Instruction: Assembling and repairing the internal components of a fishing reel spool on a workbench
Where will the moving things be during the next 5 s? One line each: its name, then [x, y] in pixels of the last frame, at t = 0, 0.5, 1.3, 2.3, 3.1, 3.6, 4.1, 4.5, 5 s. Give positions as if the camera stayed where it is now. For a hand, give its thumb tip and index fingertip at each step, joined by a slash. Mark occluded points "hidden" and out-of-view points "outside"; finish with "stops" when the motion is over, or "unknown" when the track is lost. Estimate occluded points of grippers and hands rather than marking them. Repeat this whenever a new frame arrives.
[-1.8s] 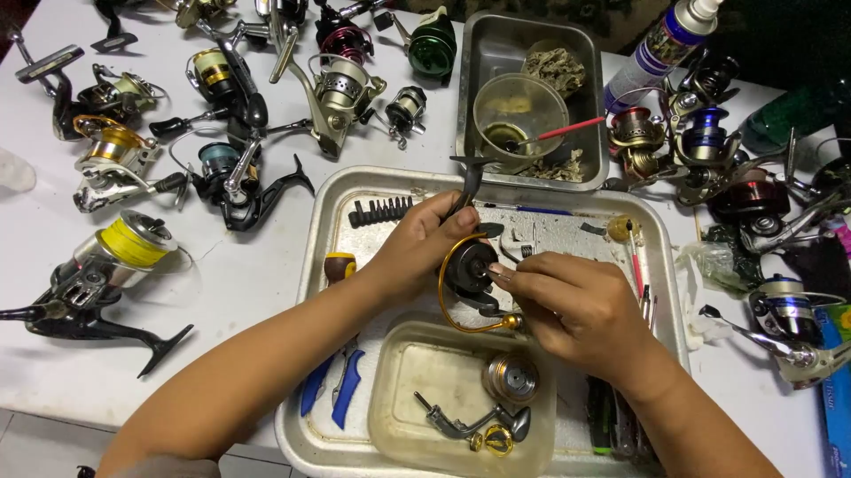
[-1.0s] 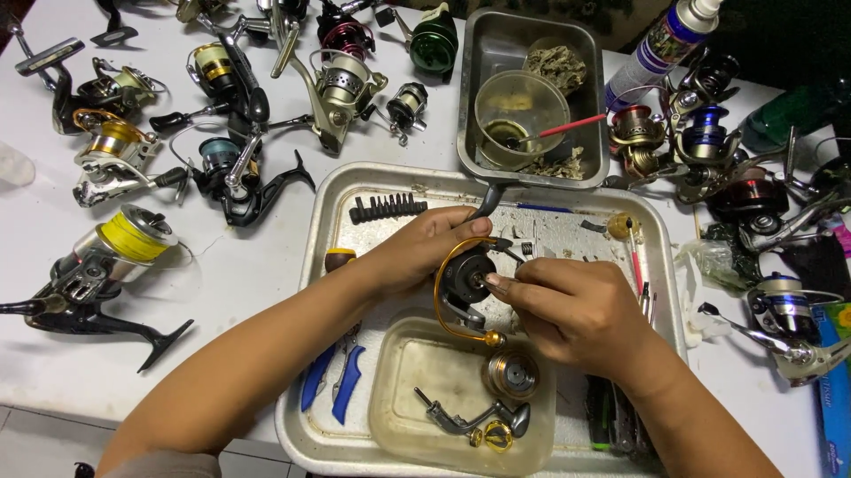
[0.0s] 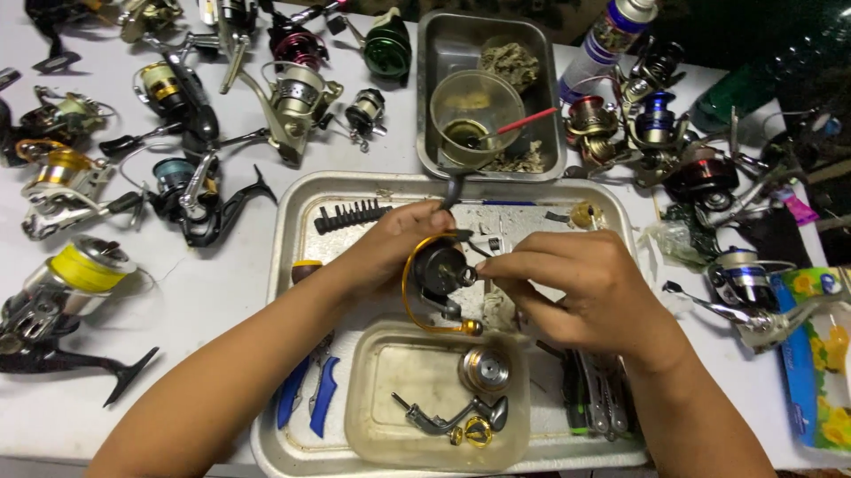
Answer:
black reel body with gold bail: [440, 264] [436, 220] [454, 229] [455, 215] [465, 274] [466, 230] [484, 217] [456, 204] [419, 179]
silver combination wrench: [476, 275] [550, 262] [520, 327] stops
left hand: [448, 212]/[455, 235] [416, 184]/[433, 188] [450, 224]/[447, 203] [438, 217]/[442, 194] [452, 237]/[469, 226] [475, 244]/[484, 204] [495, 199]/[493, 193] [441, 150]/[453, 170] [390, 150]/[399, 146]
right hand: [500, 276]/[478, 278] [555, 285]/[545, 245] [481, 267]/[486, 241] [512, 245]/[512, 216] [475, 306]/[477, 255] [477, 260]/[468, 227] [506, 188]/[496, 116] [528, 223]/[523, 195] [551, 235]/[537, 234]

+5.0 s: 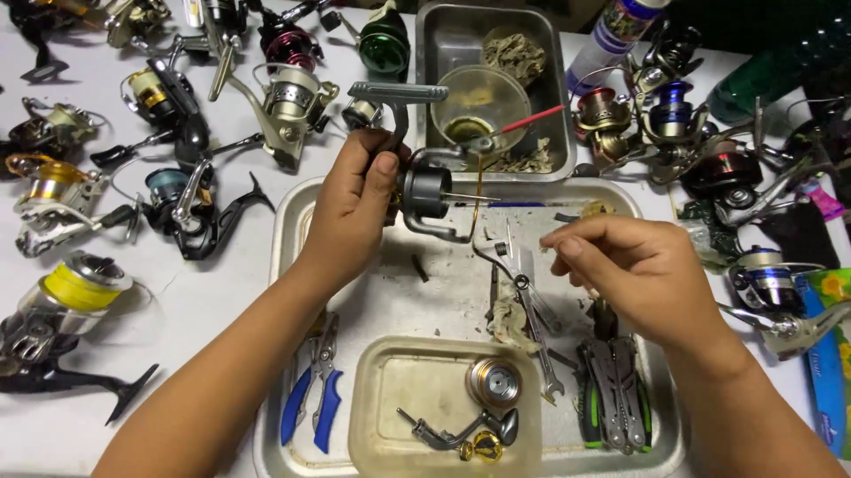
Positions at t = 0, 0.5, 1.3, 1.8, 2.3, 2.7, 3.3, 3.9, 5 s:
black reel body with gold bail: [422, 189] [310, 171] [276, 207] [365, 219] [410, 234] [395, 219] [377, 209] [372, 202] [363, 203]
copper and silver spool: [493, 382] [493, 382] [493, 382] [493, 382] [490, 381] [485, 377] [537, 359] [477, 381] hidden
gray reel crank handle: [459, 437] [459, 437] [459, 437] [459, 437] [459, 437] [459, 437] [459, 437] [459, 437] [397, 388]
left hand: [389, 160]/[400, 152] [252, 148]/[282, 155] [238, 193]/[247, 196] [334, 186]/[341, 195] [395, 226]/[391, 214] [388, 237]/[367, 200] [361, 215]/[347, 197] [357, 209]/[341, 192] [348, 208]/[339, 188]
right hand: [564, 246]/[548, 243] [504, 228]/[499, 214] [354, 266]/[362, 260] [488, 382]/[474, 348] [501, 413]/[467, 360] [484, 407]/[470, 354] [544, 407]/[542, 320] [481, 405]/[471, 368] [412, 419]/[407, 384]

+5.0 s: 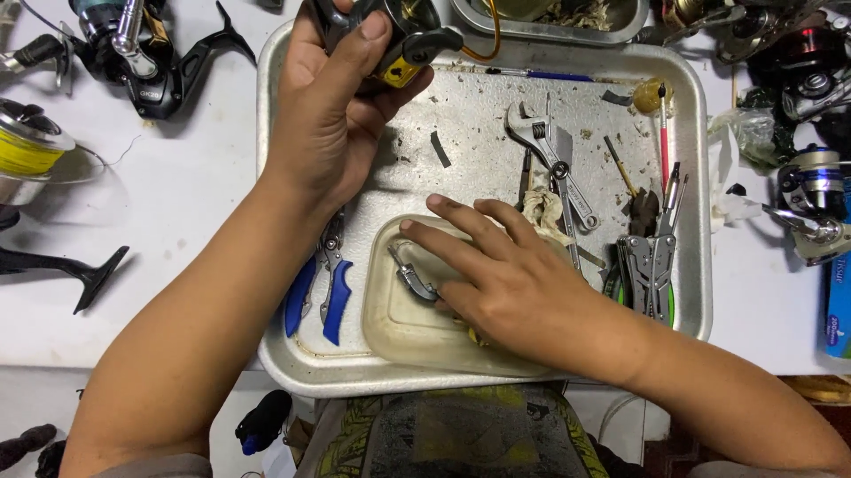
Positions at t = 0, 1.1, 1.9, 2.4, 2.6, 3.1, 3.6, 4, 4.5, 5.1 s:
black reel body with gold bail: [395, 29] [417, 38] [450, 99] [449, 100] [446, 75] [416, 42] [415, 36] [418, 40] [423, 42] [425, 40]
copper and silver spool: hidden [613, 211] [654, 55] [646, 72] [651, 77] [643, 78] [643, 75] [646, 73] [641, 76] [649, 75]
gray reel crank handle: [418, 281] [449, 298] stops
left hand: [377, 31]/[358, 5] [397, 47]/[365, 24] [466, 148]/[417, 101] [458, 150]/[413, 107] [450, 114]/[399, 74] [414, 65]/[368, 37] [411, 58]/[367, 30] [410, 65]/[363, 32] [420, 70]/[368, 40] [417, 69]/[364, 35]
right hand: [440, 313]/[433, 276] [649, 230]/[646, 146] [724, 33]/[658, 27] [700, 40]/[633, 41] [701, 50]/[630, 52] [695, 56]/[622, 62] stops

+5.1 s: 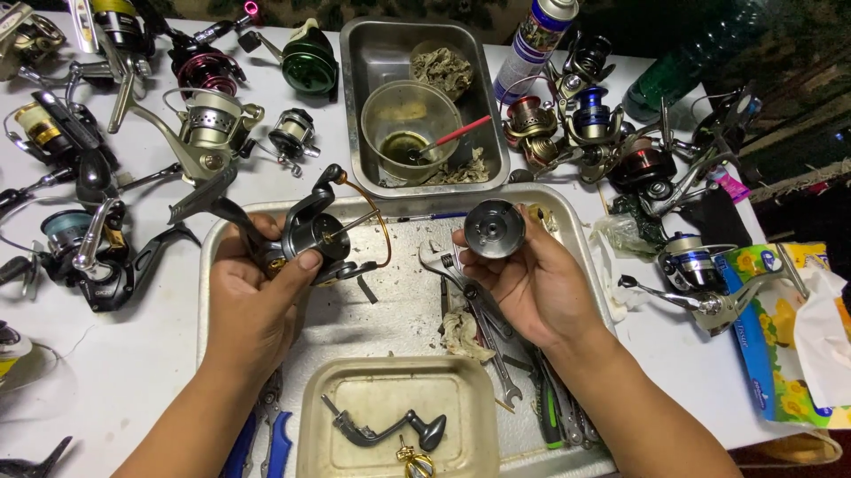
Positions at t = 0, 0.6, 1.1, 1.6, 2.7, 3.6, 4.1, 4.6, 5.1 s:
black reel body with gold bail: [315, 236] [334, 265] [302, 274] [311, 270] [323, 302] [325, 317] [325, 317] [325, 317] hidden
copper and silver spool: [493, 230] [489, 261] [450, 314] [447, 326] stops
black reel with blue line: [90, 255] [90, 255] [90, 255] [90, 255] [83, 237] [8, 237] [330, 238] [356, 287] [358, 296]
left hand: [314, 254]/[274, 233] [361, 294]/[325, 250] [326, 309]/[306, 254] [310, 270]/[307, 233] [121, 249]/[17, 210] [10, 286]/outside [294, 236]/[302, 188] [346, 292]/[339, 264] [348, 295]/[355, 271]
right hand: [525, 211]/[481, 222] [494, 273]/[509, 256] [459, 346]/[460, 317] [353, 315]/[337, 190] [372, 340]/[351, 245] [385, 271]/[372, 180] [414, 238]/[400, 201] [422, 282]/[406, 246] [420, 283]/[410, 260]

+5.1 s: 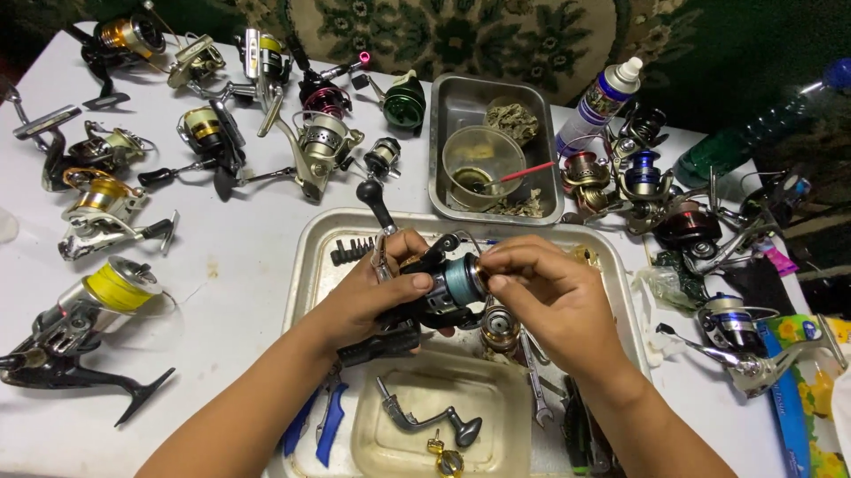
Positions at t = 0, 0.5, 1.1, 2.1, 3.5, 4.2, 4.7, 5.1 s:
left hand: [434, 280]/[436, 266] [439, 284]/[440, 270] [439, 292]/[438, 272] [440, 290]/[440, 272] [444, 295]/[454, 263] [445, 297]/[451, 267] [444, 306]/[451, 271] [445, 298]/[452, 263]
right hand: [492, 281]/[486, 261] [496, 286]/[490, 274] [498, 277]/[498, 264] [499, 285]/[494, 277] [499, 284]/[500, 260] [500, 280]/[497, 266] [500, 285]/[498, 265] [483, 304]/[489, 258]

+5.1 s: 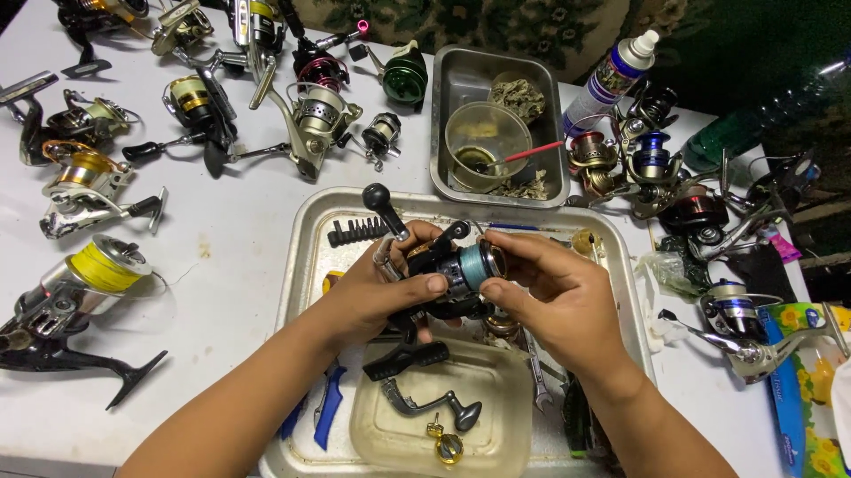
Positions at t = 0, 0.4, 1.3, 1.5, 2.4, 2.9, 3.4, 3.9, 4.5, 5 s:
left hand: [448, 285]/[455, 248] [453, 295]/[458, 231] [435, 268]/[460, 248] [439, 272]/[461, 248] [449, 293]/[463, 248] [443, 283]/[456, 247] stops
right hand: [487, 291]/[493, 243] [499, 278]/[503, 230] [506, 269]/[502, 249] [504, 271]/[501, 249] [488, 290]/[491, 243] [520, 268]/[514, 241] [514, 275]/[508, 253] [517, 271]/[511, 253] [512, 277]/[508, 256] [491, 298]/[497, 250]

